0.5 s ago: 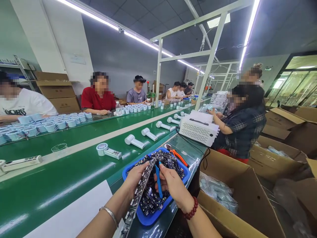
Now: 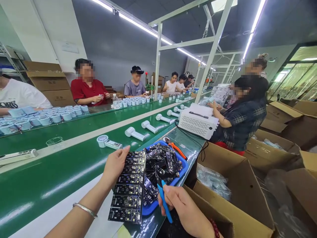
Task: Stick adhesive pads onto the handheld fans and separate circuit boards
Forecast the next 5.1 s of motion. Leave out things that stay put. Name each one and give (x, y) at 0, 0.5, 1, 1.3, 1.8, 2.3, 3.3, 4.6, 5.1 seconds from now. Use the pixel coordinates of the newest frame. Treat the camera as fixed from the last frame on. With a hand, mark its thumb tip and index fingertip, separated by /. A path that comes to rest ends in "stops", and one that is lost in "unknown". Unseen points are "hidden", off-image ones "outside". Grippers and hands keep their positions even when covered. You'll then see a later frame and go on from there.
black circuit board panel: (129, 186) (130, 190) (128, 199) (137, 204) (137, 200) (136, 196) hidden (140, 181) (140, 178)
blue-handled cutters: (163, 197) (200, 225) outside (174, 205) (162, 192) (159, 185) (154, 180) (157, 186) (159, 188)
left hand: (133, 145)/(128, 159) (136, 152)/(133, 161) (133, 156)/(132, 165) (142, 157)/(137, 170) (139, 159)/(134, 171) (138, 158)/(143, 165) unknown
right hand: (167, 184)/(167, 210) (201, 209)/outside (198, 230)/outside (180, 195)/(183, 221) (159, 180)/(159, 204) (159, 169)/(160, 187) (157, 163)/(158, 181) (161, 168)/(163, 186) (157, 177)/(159, 198)

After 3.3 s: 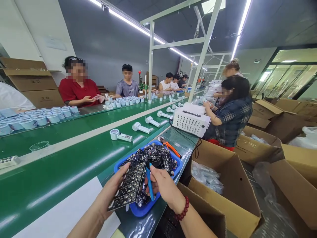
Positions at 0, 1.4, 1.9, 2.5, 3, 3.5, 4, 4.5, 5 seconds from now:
black circuit board panel: hidden (134, 183) (134, 180) (133, 180) (133, 185) (125, 185) (128, 189) (128, 188) (99, 191)
blue-handled cutters: (149, 181) (152, 187) (154, 189) (150, 195) (147, 200) (145, 204) (147, 212) (149, 211) (181, 185)
thin black circuit board edge strip: hidden hidden (146, 170) (144, 167) (143, 170) (139, 169) (140, 169) (140, 169) (178, 149)
right hand: (151, 164)/(153, 182) (155, 169)/(158, 187) (151, 178)/(154, 199) (152, 181)/(157, 204) (152, 180)/(154, 203) (145, 197)/(145, 224) (152, 195)/(156, 219) (151, 202)/(154, 228) (173, 188)/(170, 198)

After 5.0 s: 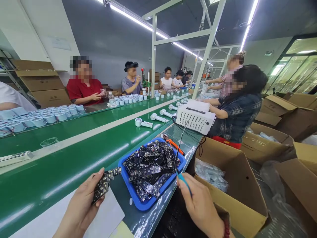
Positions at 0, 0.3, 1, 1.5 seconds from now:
black circuit board panel: (103, 185) (111, 188) hidden hidden
blue-handled cutters: (183, 181) (181, 191) hidden hidden
thin black circuit board edge strip: (180, 145) (177, 154) hidden hidden
right hand: (175, 184)/(172, 194) (178, 192)/(176, 205) unknown

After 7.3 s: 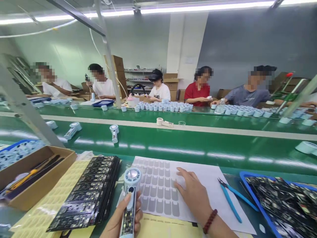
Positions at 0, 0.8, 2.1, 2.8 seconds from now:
light blue handheld fan: hidden (135, 202) (132, 204) (123, 212)
right hand: (179, 183)/(175, 172) (141, 225)/(149, 203) (138, 223)/(144, 202) (167, 213)/(165, 203)

